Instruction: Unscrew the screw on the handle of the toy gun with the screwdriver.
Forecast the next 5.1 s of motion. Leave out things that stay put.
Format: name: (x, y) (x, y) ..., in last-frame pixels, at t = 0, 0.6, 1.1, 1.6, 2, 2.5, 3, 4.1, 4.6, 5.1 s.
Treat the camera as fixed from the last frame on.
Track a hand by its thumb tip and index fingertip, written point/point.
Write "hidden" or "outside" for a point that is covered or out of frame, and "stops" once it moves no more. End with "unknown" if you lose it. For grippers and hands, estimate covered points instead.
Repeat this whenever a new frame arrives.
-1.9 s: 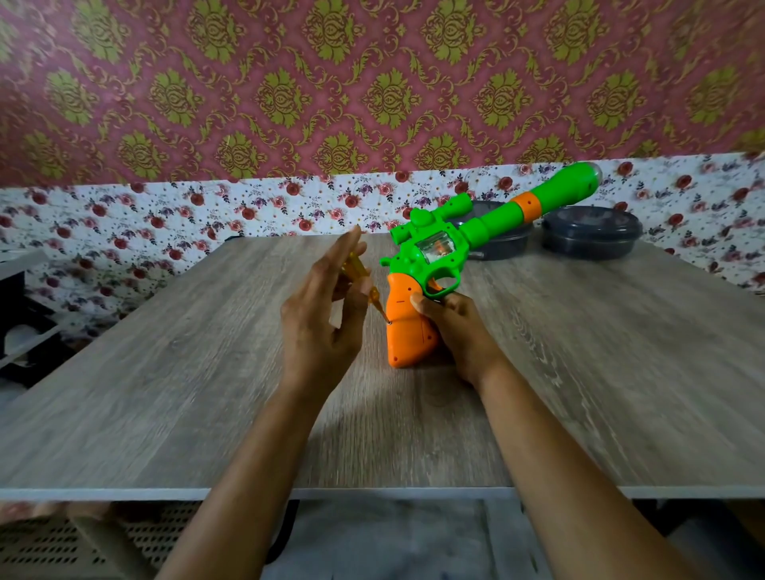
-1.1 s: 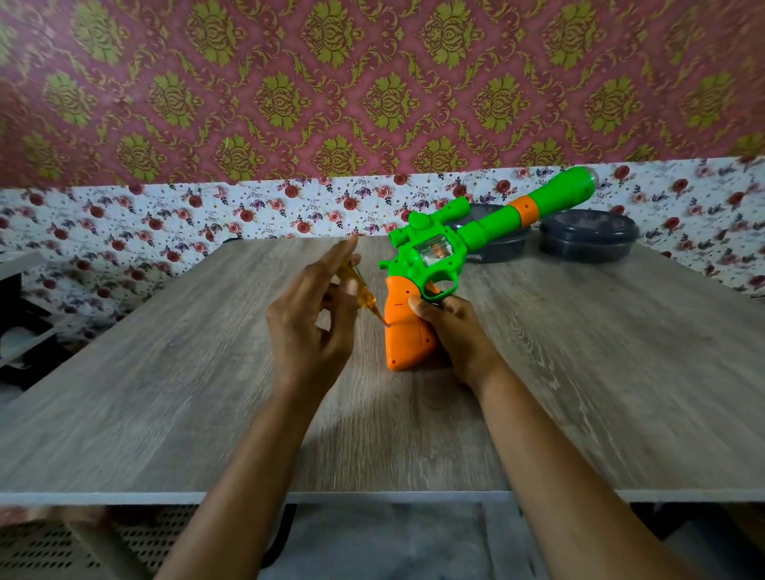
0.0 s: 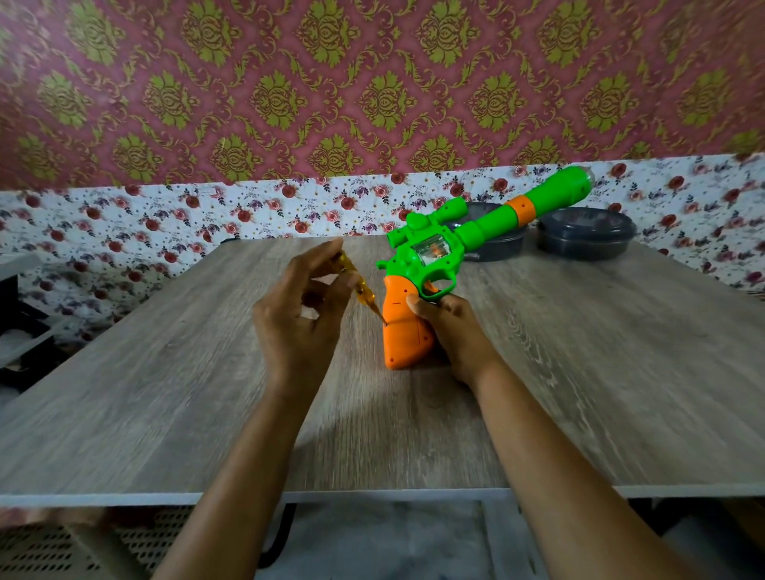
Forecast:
green and orange toy gun: (451, 244) (450, 244) (450, 246) (449, 245) (448, 245) (447, 245) (447, 244) (249, 257) (346, 211) (437, 231)
yellow screwdriver: (361, 288) (357, 292) (356, 296) (359, 284) (355, 299) (358, 288) (334, 289) hidden (356, 310) (308, 289)
orange battery cover: (398, 336) (398, 336) (398, 337) (398, 336) (397, 337) (397, 337) (395, 336) hidden hidden (386, 324)
left hand: (350, 269)/(337, 241) (339, 273)/(336, 228) (356, 273)/(327, 260) (332, 272)/(324, 223) (355, 273)/(319, 265) (342, 273)/(335, 219) (330, 257)/(300, 249) (353, 299)/(366, 297) (387, 322)/(393, 320) (306, 316)/(297, 311)
right hand: (406, 299)/(401, 296) (406, 298)/(401, 295) (402, 296)/(401, 295) (405, 299)/(401, 296) (399, 298)/(397, 296) (405, 301)/(400, 297) (401, 300)/(398, 300) (344, 300)/(331, 263) (387, 284)/(391, 256) (390, 290)/(398, 297)

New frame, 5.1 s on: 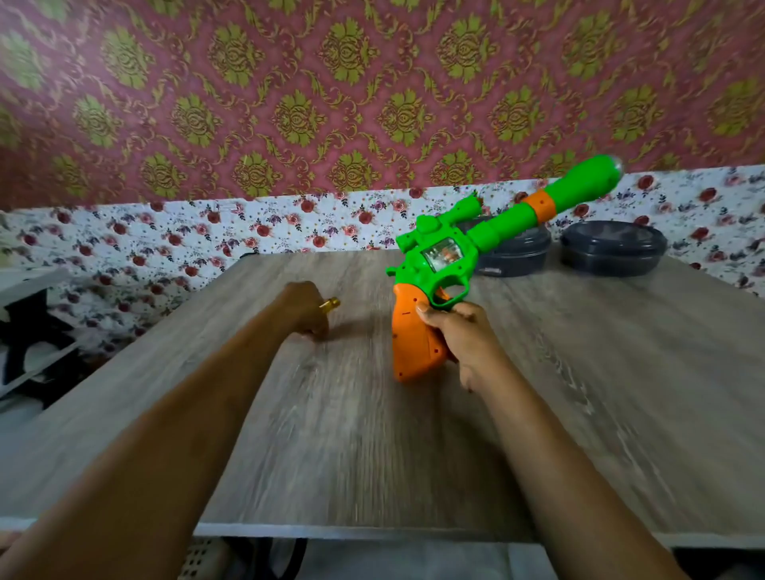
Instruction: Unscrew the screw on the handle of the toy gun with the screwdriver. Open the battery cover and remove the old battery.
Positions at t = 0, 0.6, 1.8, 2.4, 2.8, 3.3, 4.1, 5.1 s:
green and orange toy gun: (461, 248) (467, 256) (471, 259) (468, 254) (470, 253) (473, 260) stops
yellow screwdriver: (327, 306) (317, 304) hidden (265, 349) (265, 349) (265, 349) (265, 349) (352, 279)
orange battery cover: (409, 343) (412, 343) (413, 347) (405, 343) (396, 340) (393, 343) (345, 337) (348, 336)
left hand: (325, 333)/(316, 328) (309, 315)/(304, 315) (307, 321)/(311, 319) (408, 342)/(401, 312) (403, 343)/(398, 319) (400, 345)/(394, 316) (323, 342)/(338, 344) (334, 272)/(311, 250)
right hand: (412, 308)/(421, 315) (420, 309)/(423, 307) (421, 312)/(422, 307) (413, 328)/(416, 306) (418, 322)/(417, 310) (416, 318)/(417, 312) (421, 323)/(421, 314) (426, 313)/(420, 308)

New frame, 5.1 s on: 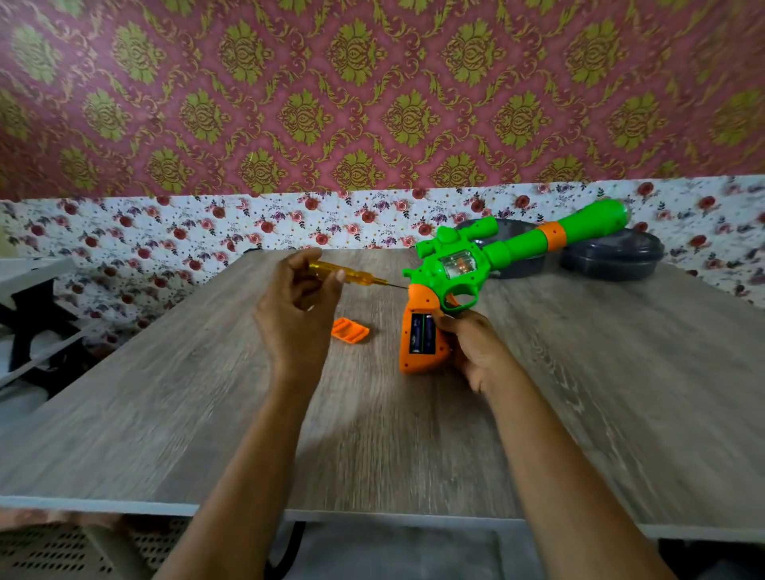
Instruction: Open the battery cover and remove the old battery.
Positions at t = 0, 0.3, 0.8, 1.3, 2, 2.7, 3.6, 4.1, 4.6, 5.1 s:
green and orange toy gun: (476, 261) (473, 258) (476, 260) (476, 261) (466, 260) (474, 265) (466, 257) (459, 261) (464, 260) (499, 262)
yellow screwdriver: (355, 276) (384, 288) (387, 289) (388, 292) (373, 304) (366, 314) (363, 291) (415, 332) (414, 326) (388, 336)
left hand: (338, 270)/(317, 248) (381, 285)/(366, 255) (383, 286)/(368, 262) (385, 289)/(368, 264) (370, 280)/(359, 285) (337, 290)/(350, 316) (375, 308)/(385, 302) (412, 335)/(416, 316) (424, 333)/(406, 306) (376, 342)/(371, 341)
right hand: (425, 312)/(419, 306) (425, 310)/(415, 301) (428, 309)/(420, 305) (427, 308)/(419, 301) (417, 318)/(411, 310) (422, 313)/(418, 308) (415, 317)/(411, 304) (409, 326)/(403, 312) (412, 323)/(406, 309) (438, 315)/(435, 306)

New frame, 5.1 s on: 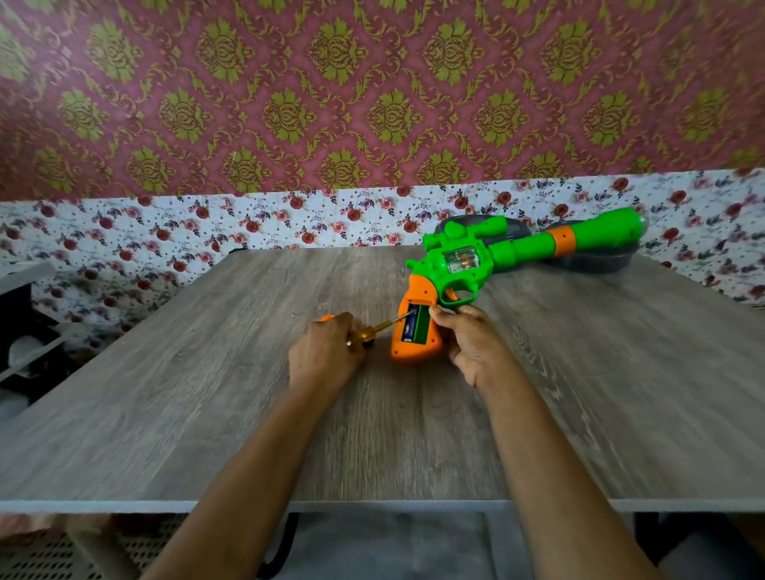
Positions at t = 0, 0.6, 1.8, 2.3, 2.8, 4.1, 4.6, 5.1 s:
green and orange toy gun: (479, 257) (486, 262) (488, 254) (500, 258) (510, 270) (499, 256) (499, 243) (478, 217)
yellow screwdriver: (373, 331) (348, 303) (392, 324) (410, 339) hidden (374, 315) (361, 309) (381, 304)
dark purple AA battery: (410, 324) (423, 328) (430, 333) (437, 328) (442, 318) (401, 320) (383, 347) (383, 347)
left hand: (362, 337)/(357, 337) (364, 305)/(352, 304) (390, 319)/(376, 269) (424, 347)/(414, 326) (438, 369)/(427, 349) (399, 328)/(373, 327) (381, 313)/(377, 320) (412, 287)/(412, 301)
right hand: (422, 310)/(419, 301) (438, 313)/(439, 311) (440, 314)/(431, 311) (449, 314)/(442, 311) (452, 310)/(448, 302) (444, 308)/(442, 311) (443, 300)/(438, 294) (432, 296)/(431, 269)

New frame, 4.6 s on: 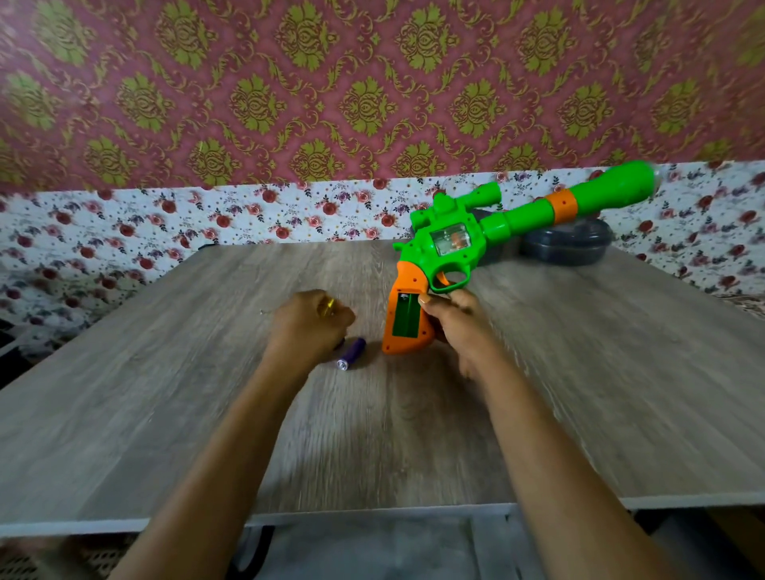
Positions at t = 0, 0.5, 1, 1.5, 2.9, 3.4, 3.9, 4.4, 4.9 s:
green and orange toy gun: (472, 236) (449, 207) (463, 228) (476, 241) (451, 243) (464, 200) (327, 217) (381, 202) (499, 237)
yellow screwdriver: (329, 306) (351, 302) (350, 268) (367, 287) (346, 287) (349, 364) (371, 358) (368, 359) (375, 306)
dark purple AA battery: hidden hidden hidden hidden (395, 325) (396, 306) hidden hidden hidden
left hand: (351, 309)/(346, 318) (381, 282)/(381, 296) (341, 253)/(359, 219) (365, 291)/(341, 265) (319, 270)/(311, 243) (358, 304)/(371, 306) (379, 309)/(399, 303) (381, 322)/(392, 321) (369, 314)/(368, 320)
right hand: (416, 295)/(411, 289) (403, 291)/(402, 262) (411, 294)/(406, 280) (422, 294)/(415, 291) (410, 305)/(408, 308) (410, 284)/(410, 264) (381, 310)/(374, 260) (398, 293)/(408, 259) (431, 294)/(432, 295)

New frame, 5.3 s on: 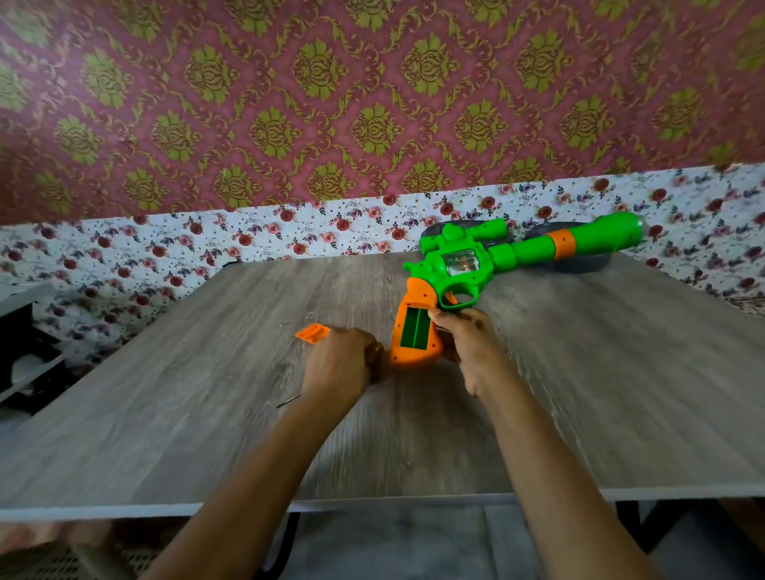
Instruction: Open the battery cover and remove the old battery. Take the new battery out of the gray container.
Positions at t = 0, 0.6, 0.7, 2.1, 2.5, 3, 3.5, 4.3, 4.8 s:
green and orange toy gun: (479, 259) (442, 275) (440, 275) (423, 319) stops
yellow screwdriver: (305, 392) (248, 276) (230, 307) (244, 348) (244, 348) (229, 357) stops
round gray lidded container: (567, 256) (567, 256) (567, 256) (567, 256) (567, 256) (567, 256) (567, 256) (601, 266) (658, 367)
left hand: (369, 358)/(370, 357) (253, 276)/(238, 276) (237, 303)/(229, 300) (230, 356)/(230, 351) (228, 356)/(228, 352) (293, 325)/(294, 311) (549, 273)/(548, 243) (584, 286)/(591, 264) (624, 399)/(639, 367)
right hand: (423, 311)/(424, 310) (404, 328)/(404, 334) (401, 329)/(406, 336) (420, 366)/(435, 357) (407, 346)/(428, 326) (463, 317)/(483, 295) (610, 289)/(639, 270) (633, 310)/(677, 287) (658, 451)/(737, 370)

